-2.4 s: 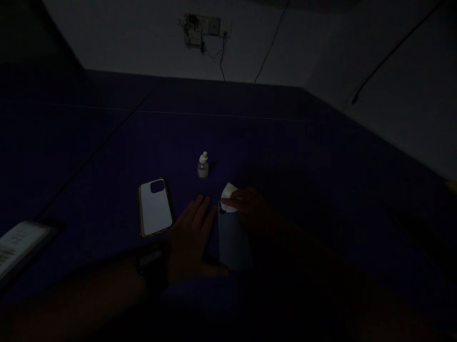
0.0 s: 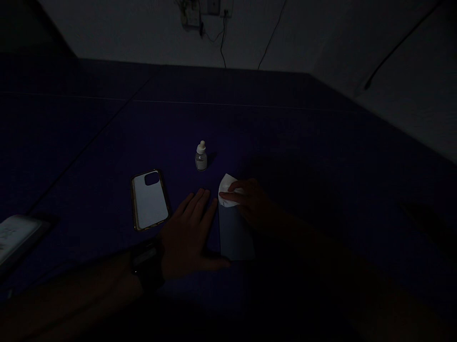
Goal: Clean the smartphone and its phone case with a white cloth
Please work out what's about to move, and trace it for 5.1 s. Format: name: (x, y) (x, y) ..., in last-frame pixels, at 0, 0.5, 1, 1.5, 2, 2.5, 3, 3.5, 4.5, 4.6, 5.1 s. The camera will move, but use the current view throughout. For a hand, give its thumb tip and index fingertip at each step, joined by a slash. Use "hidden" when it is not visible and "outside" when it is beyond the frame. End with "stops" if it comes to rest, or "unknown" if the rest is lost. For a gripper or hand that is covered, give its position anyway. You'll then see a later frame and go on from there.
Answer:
white cloth: (228, 190) (231, 190) (228, 188) (241, 179) (243, 189) (244, 196) (247, 206) (246, 200) (250, 215) (242, 209) (245, 214)
right hand: (241, 201)/(220, 196) (242, 201)/(221, 198) (242, 200)/(222, 195) (255, 191)/(235, 187) (256, 202)/(235, 195) (256, 206)/(234, 200) (261, 218)/(237, 210) (259, 218)/(236, 209) (261, 226)/(236, 219) (258, 224)/(234, 215) (264, 224)/(237, 220)

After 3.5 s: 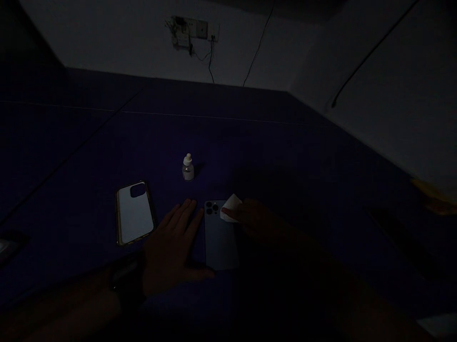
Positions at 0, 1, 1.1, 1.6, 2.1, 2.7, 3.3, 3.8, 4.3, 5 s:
white cloth: (231, 209) (234, 224) (227, 219) (230, 223) (232, 216) (225, 225) (213, 220) (215, 216) (219, 207) (218, 208)
blue smartphone: (221, 235) (221, 236) (221, 237) (221, 235) (221, 234) (221, 235) (221, 233) (220, 233) (225, 224) (221, 216)
white phone case with gold rim: (134, 213) (134, 213) (134, 213) (134, 213) (134, 213) (134, 213) (134, 213) (130, 220) (117, 223) (121, 216)
left hand: (215, 279)/(205, 211) (214, 279)/(204, 212) (214, 279)/(203, 212) (213, 278)/(203, 212) (214, 278)/(203, 212) (214, 278)/(204, 211) (215, 274)/(203, 212) (213, 271)/(205, 210) (220, 264)/(212, 201) (212, 254)/(207, 198)
right hand: (243, 227)/(222, 218) (245, 235)/(221, 229) (242, 233)/(219, 225) (248, 233)/(223, 230) (247, 230)/(223, 224) (238, 236)/(218, 235) (226, 233)/(204, 229) (226, 226)/(205, 225) (231, 216)/(209, 215) (230, 215)/(210, 214)

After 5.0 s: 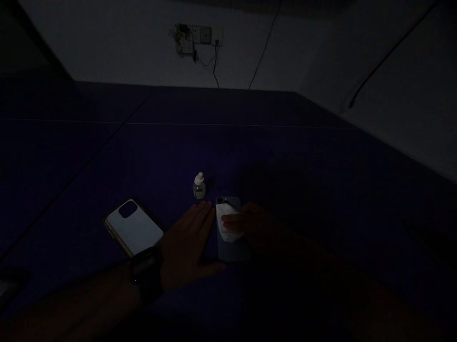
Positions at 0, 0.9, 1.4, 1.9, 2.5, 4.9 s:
white cloth: (228, 221) (225, 211) (235, 208) (224, 216) (227, 217) hidden
blue smartphone: (232, 230) (230, 217) (232, 220) stops
left hand: (225, 268)/(217, 211) (224, 250)/(217, 200) (226, 253)/(218, 205) (225, 253)/(217, 206) (226, 254)/(218, 207) (221, 249)/(216, 210)
right hand: (241, 229)/(221, 228) (243, 222)/(224, 212) (246, 219)/(228, 213) (243, 227)/(222, 217) (242, 226)/(222, 220) unknown

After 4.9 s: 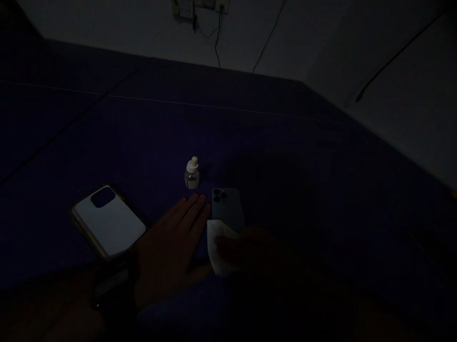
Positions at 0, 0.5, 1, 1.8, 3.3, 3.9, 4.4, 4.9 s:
white cloth: hidden (231, 248) (233, 238) (237, 245) (234, 216) (246, 214) (239, 210) (230, 210)
blue smartphone: (228, 226) (229, 225) (229, 225) (229, 225) (230, 226) (230, 226) (231, 225) (237, 240)
left hand: (214, 260)/(210, 210) (218, 261)/(211, 208) (217, 261)/(211, 208) (215, 261)/(210, 209) (218, 261)/(212, 209) (217, 260)/(212, 209) (216, 260)/(212, 210) (208, 260)/(219, 236)

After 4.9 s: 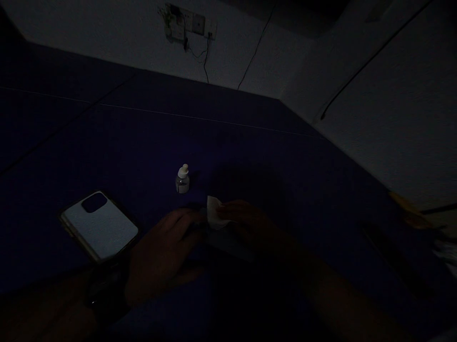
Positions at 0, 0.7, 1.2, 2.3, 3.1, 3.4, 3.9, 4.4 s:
white cloth: (216, 212) (241, 223) (238, 221) (238, 216) (236, 223) (238, 241) (230, 236) (235, 226)
left hand: (197, 259)/(207, 235) (190, 254)/(205, 218) (192, 250)/(206, 220) (192, 251)/(207, 222) (192, 252)/(203, 227) (193, 251)/(204, 225) (194, 252)/(207, 225) (196, 251)/(205, 220)
right hand: (231, 222)/(216, 217) (248, 243)/(240, 228) (246, 236)/(232, 224) (245, 229)/(230, 218) (246, 236)/(231, 230) (245, 249)/(232, 248) (241, 244)/(226, 243) (245, 240)/(231, 238)

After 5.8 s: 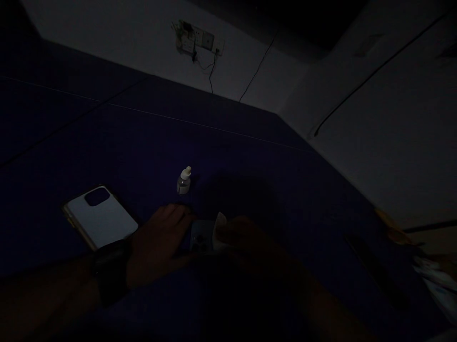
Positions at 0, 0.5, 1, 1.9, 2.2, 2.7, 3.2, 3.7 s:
white cloth: (220, 233) (217, 251) (217, 240) (224, 240) (218, 247) (220, 254) (226, 250) (221, 252)
right hand: (230, 252)/(216, 242) (229, 279)/(212, 256) (227, 262)/(211, 241) (231, 252)/(219, 239) (227, 263)/(212, 246) (228, 267)/(214, 252) (234, 266)/(219, 252) (237, 276)/(217, 248)

